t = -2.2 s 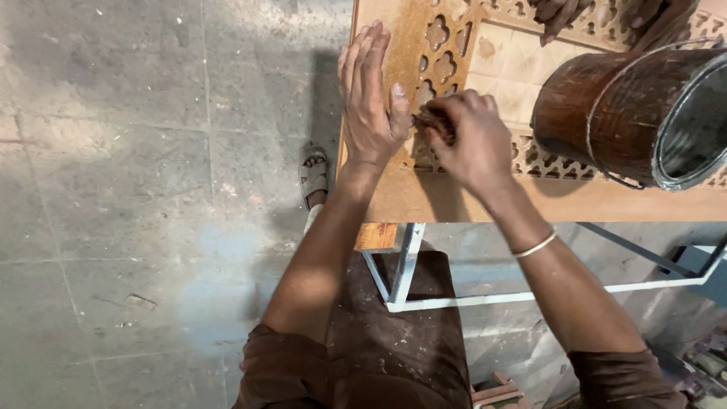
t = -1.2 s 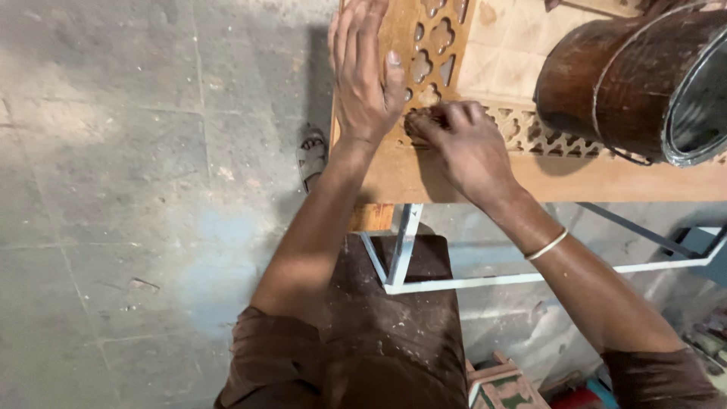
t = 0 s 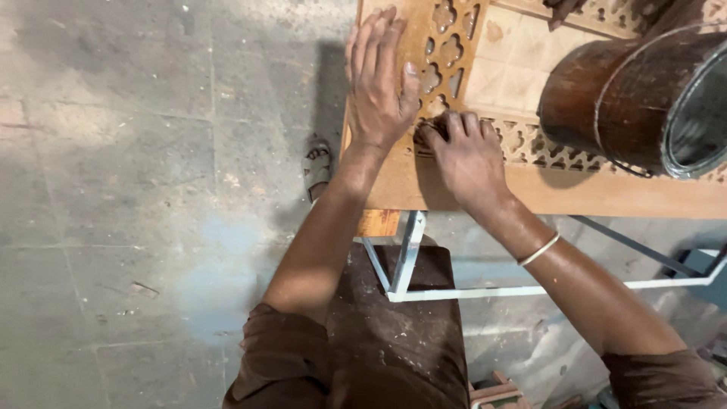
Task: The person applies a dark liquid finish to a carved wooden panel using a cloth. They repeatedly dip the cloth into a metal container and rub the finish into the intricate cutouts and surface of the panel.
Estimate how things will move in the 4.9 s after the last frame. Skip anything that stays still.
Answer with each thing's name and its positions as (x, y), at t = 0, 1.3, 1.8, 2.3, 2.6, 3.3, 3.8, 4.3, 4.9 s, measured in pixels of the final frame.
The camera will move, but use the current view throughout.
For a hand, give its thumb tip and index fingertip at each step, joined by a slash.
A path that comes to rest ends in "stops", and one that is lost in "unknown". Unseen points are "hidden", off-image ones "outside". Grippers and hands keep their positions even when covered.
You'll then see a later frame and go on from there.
brown stained cloth: (429, 134) (435, 144) (442, 132) (452, 127) (450, 134) (455, 140) (460, 133) (460, 135) (460, 148)
left hand: (407, 62)/(400, 17) (419, 52)/(409, 7) (426, 103)/(418, 66) (445, 107)/(438, 67) (445, 111)/(435, 71) (443, 113)/(430, 77) (444, 113)/(432, 79) (448, 118)/(435, 83) (423, 97)/(415, 60)
right hand: (447, 148)/(431, 129) (448, 170)/(439, 132) (437, 144)/(439, 119) (443, 147)/(442, 124) (451, 152)/(444, 129) (459, 160)/(454, 144) (450, 160)/(451, 143) (451, 163)/(450, 152) (449, 160)/(460, 134)

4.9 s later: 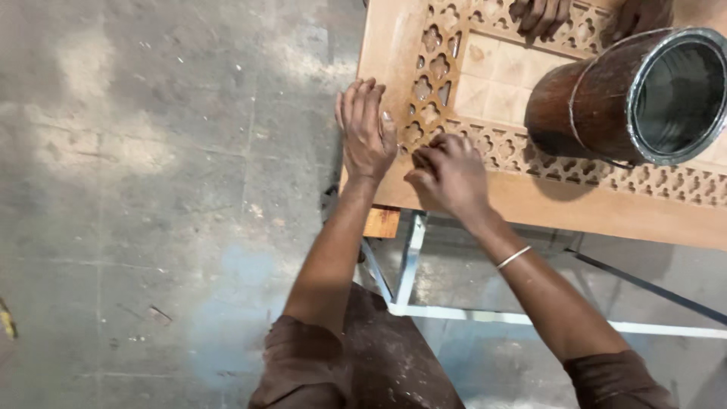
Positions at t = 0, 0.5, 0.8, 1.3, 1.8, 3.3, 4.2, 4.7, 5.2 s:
brown stained cloth: (424, 161) (420, 153) (431, 144) (423, 145) (407, 143) (382, 130) outside (331, 72) hidden
left hand: (379, 114)/(373, 88) (383, 109)/(373, 83) (383, 109)/(375, 84) (379, 108)/(372, 82) (374, 103)/(372, 80) (344, 98)/(349, 67) (302, 88)/(297, 61) (278, 92)/(290, 75) (280, 101)/(300, 93)
right hand: (414, 173)/(423, 150) (437, 162)/(418, 142) (442, 169)/(433, 143) (418, 152)/(427, 142) (405, 147)/(412, 135) (404, 161)/(387, 119) outside (335, 91)/(316, 72) unknown

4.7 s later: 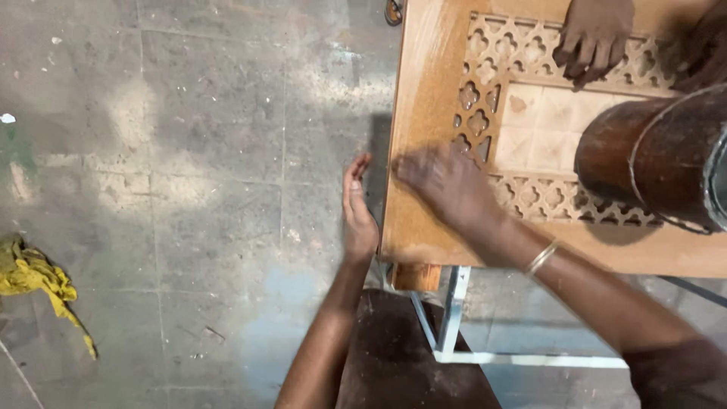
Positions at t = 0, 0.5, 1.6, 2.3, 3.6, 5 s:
brown stained cloth: (411, 168) hidden (637, 317) outside outside outside
brown metal can with wire handle: (659, 159) (659, 159) (659, 159) (675, 162) (667, 164) (695, 141)
left hand: (356, 188)/(365, 163) (357, 195)/(374, 178) (548, 261)/(543, 238) (678, 236)/(654, 192) (685, 191)/(651, 137) (712, 161)/(659, 107)

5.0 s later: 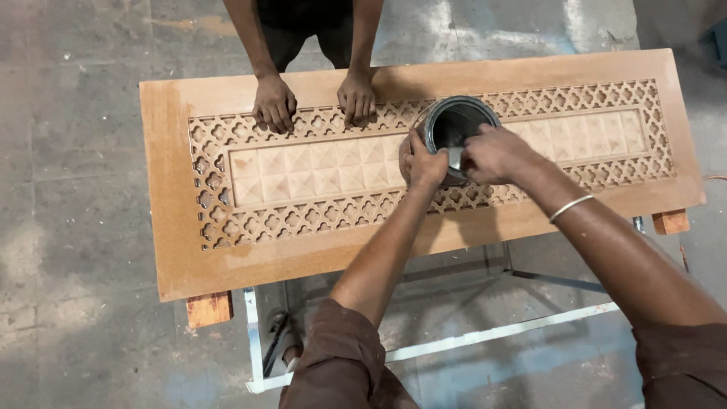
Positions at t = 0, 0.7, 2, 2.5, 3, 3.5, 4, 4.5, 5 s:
brown stained cloth: (470, 162) (443, 139) (323, 214) (364, 219) (360, 218) (273, 206) (280, 201) (281, 198) (265, 182)
brown metal can with wire handle: (453, 140) (430, 113) (488, 112) stops
left hand: (444, 147)/(404, 125) (432, 125)/(390, 116) outside (58, 324)/(43, 295) (227, 223)/(204, 215) (223, 175)/(196, 164) (225, 161)/(198, 149) (231, 159)/(212, 144) (230, 161)/(213, 146)
right hand: (471, 168)/(475, 163) (452, 145)/(445, 135) (332, 188)/(310, 184) (372, 207)/(353, 190) (353, 220)/(349, 201) (281, 217)/(270, 201) (296, 202)/(274, 198) (296, 203)/(273, 199) (280, 185)/(257, 183)

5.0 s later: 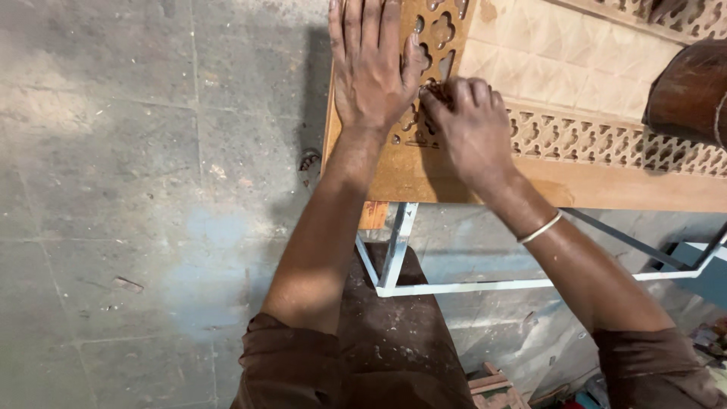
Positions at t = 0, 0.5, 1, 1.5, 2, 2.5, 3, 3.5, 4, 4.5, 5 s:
brown stained cloth: (438, 95) (435, 95) (458, 104) (454, 83) (498, 93) (445, 142) (443, 141) (440, 146) (438, 141) (443, 141) (445, 145)
left hand: (411, 38)/outside (409, 36)/outside (408, 33)/outside (408, 31)/outside (409, 36)/outside (406, 37)/outside (404, 40)/outside (399, 36)/outside (400, 31)/(382, 2) stops
right hand: (462, 112)/(425, 90) (444, 118)/(427, 88) (470, 111)/(446, 88) (467, 107)/(450, 65) (481, 96)/(478, 60) (439, 164)/(443, 137) (451, 159)/(439, 137) (436, 159)/(437, 141) (445, 154)/(445, 139) (439, 159)/(443, 138) (451, 161)/(437, 134)

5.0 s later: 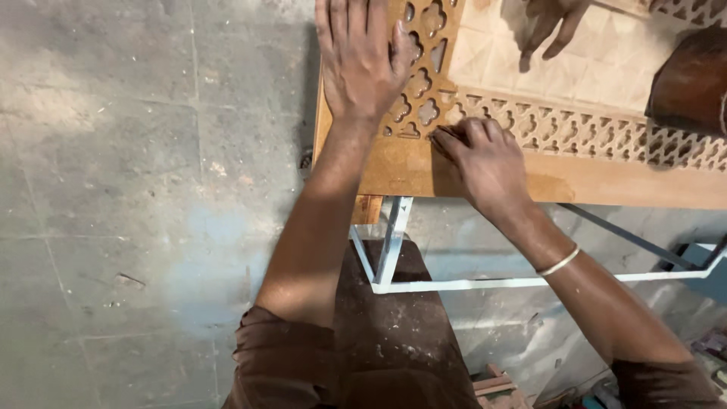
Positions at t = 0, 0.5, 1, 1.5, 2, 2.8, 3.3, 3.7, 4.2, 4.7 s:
brown stained cloth: (445, 137) (417, 131) (453, 115) (457, 115) (467, 114) (444, 107) (452, 100) (447, 102) (437, 108) (438, 101)
left hand: (397, 14)/outside (399, 18)/outside (404, 31)/outside (402, 30)/outside (413, 42)/(407, 7) (405, 34)/outside (406, 31)/outside (406, 32)/outside (408, 35)/outside (411, 35)/outside
right hand: (451, 154)/(437, 126) (427, 152)/(419, 125) (450, 141)/(446, 113) (484, 136)/(456, 111) (477, 141)/(460, 115) (459, 130)/(455, 93) (447, 104)/(454, 87) (443, 114)/(445, 92) (446, 115)/(448, 93) (441, 109)/(447, 90)

